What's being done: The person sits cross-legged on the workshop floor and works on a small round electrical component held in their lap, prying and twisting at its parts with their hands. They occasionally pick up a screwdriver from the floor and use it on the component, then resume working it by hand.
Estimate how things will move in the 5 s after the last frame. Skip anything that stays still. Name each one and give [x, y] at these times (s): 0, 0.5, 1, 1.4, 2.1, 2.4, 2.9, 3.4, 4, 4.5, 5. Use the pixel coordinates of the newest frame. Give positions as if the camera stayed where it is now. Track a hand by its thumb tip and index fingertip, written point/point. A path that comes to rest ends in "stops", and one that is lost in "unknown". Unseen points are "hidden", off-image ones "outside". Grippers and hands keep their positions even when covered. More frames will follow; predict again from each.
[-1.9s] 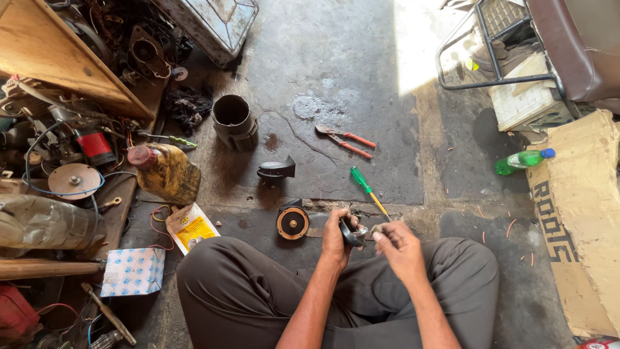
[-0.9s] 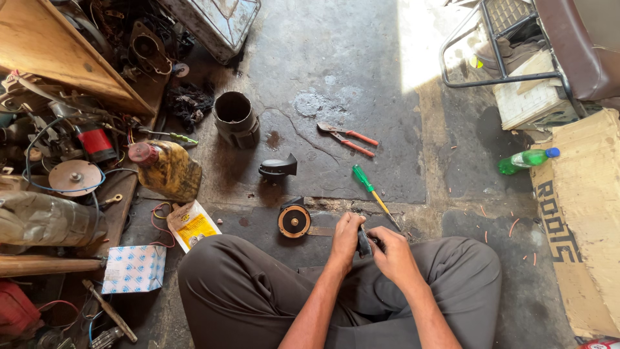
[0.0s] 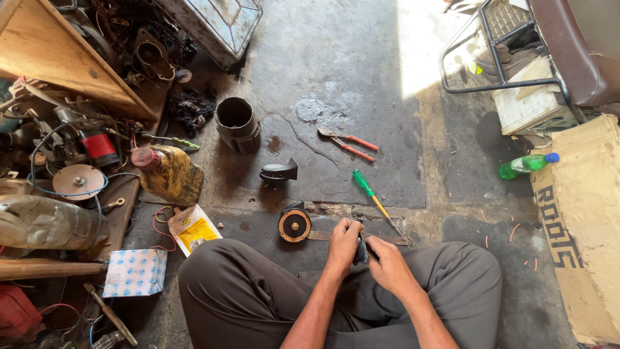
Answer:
left hand: [359, 221]/[358, 229] [359, 224]/[363, 230] [360, 224]/[362, 231] [358, 222]/[359, 230] [352, 219]/[356, 225] [348, 218]/[352, 225] [350, 221]/[355, 227] [351, 222]/[357, 227] [353, 223]/[354, 229] [356, 223]/[371, 229] [344, 233]/[367, 220]
right hand: [368, 253]/[366, 245] [370, 248]/[371, 242] [368, 247]/[371, 244] [367, 247]/[370, 243] [363, 244]/[363, 240] [365, 249]/[363, 241] [367, 254]/[361, 242] [370, 254]/[367, 246] [374, 258]/[363, 246] [369, 239]/[375, 239] [412, 250]/[412, 238]

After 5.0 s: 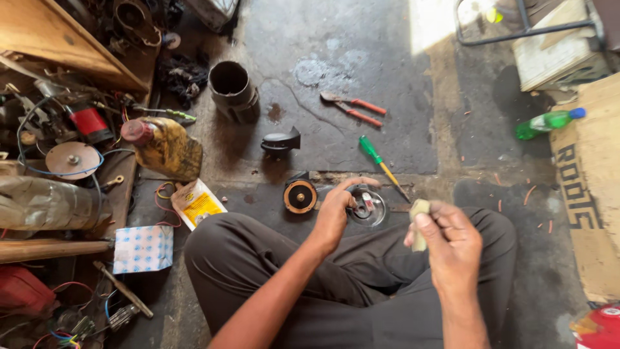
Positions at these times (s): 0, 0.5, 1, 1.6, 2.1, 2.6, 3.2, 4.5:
round black metal horn housing: [366, 207] [378, 207] [373, 220] [372, 214] [366, 208] stops
small folded strip of sandpaper: [419, 224] [400, 228] [400, 226] [367, 212] [361, 205] [358, 202] stops
left hand: [353, 202]/[377, 187] [364, 202]/[372, 184] [358, 191]/[378, 198] [355, 193]/[371, 199] [346, 190]/[362, 195] [346, 188]/[361, 193] [342, 191]/[357, 193] [343, 188]/[356, 196]
right hand: [424, 217]/[425, 205] [411, 215]/[406, 213] [401, 215]/[401, 212] [372, 215]/[379, 205] [361, 207]/[371, 204] [360, 202]/[368, 202] stops

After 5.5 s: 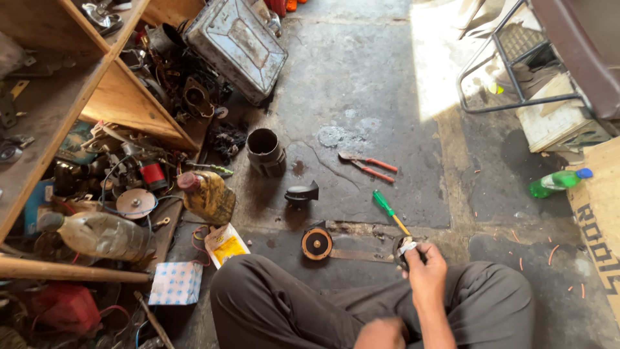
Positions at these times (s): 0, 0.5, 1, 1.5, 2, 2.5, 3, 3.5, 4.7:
round black metal horn housing: [407, 254] [392, 259] [383, 259] [381, 262] [396, 258] [366, 266] [365, 263] [364, 259] [369, 256]
small folded strip of sandpaper: [408, 243] [390, 248] [382, 248] [381, 251] [392, 246] [361, 259] [360, 258] [390, 252] [365, 256]
left hand: [399, 328]/[401, 330] [409, 348]/[407, 348] outside/[408, 348] outside/[408, 347] [356, 243]/[361, 251] [351, 248]/[365, 249] [351, 246]/[363, 250] [347, 239]/[363, 247] [355, 242]/[367, 242]
right hand: [408, 248]/[407, 249] [394, 251]/[392, 252] [385, 250]/[384, 253] [385, 254]/[385, 256] [394, 249]/[394, 249] [367, 264]/[371, 257] [364, 262]/[368, 256] [392, 253]/[393, 244] [369, 259]/[374, 253]

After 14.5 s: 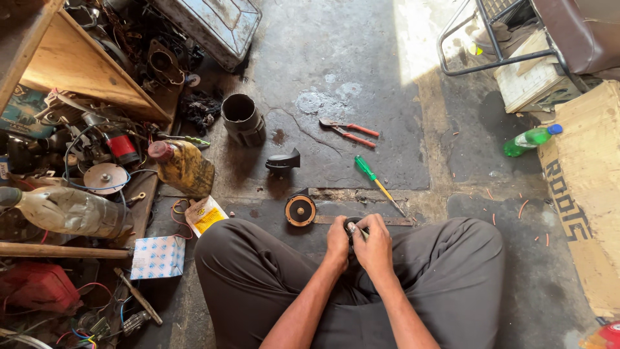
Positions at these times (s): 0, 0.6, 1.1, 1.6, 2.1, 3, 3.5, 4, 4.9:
round black metal horn housing: [354, 230] [351, 229] [355, 230] [355, 230] [353, 229] [356, 223] [356, 219] [357, 216] [361, 214]
left hand: [340, 216]/[351, 220] [338, 215]/[350, 220] [341, 215]/[353, 221] [342, 216]/[354, 221] [342, 215]/[353, 220] [344, 204]/[354, 211] [343, 202]/[355, 206] [343, 199]/[354, 203] [356, 190]/[357, 189]
right hand: [355, 226]/[363, 226] [352, 231]/[359, 228] [355, 226]/[363, 227] [353, 228]/[362, 228] [353, 227]/[361, 227] [358, 220]/[365, 222] [355, 218]/[362, 218] [360, 219]/[364, 215] [359, 205]/[362, 200]

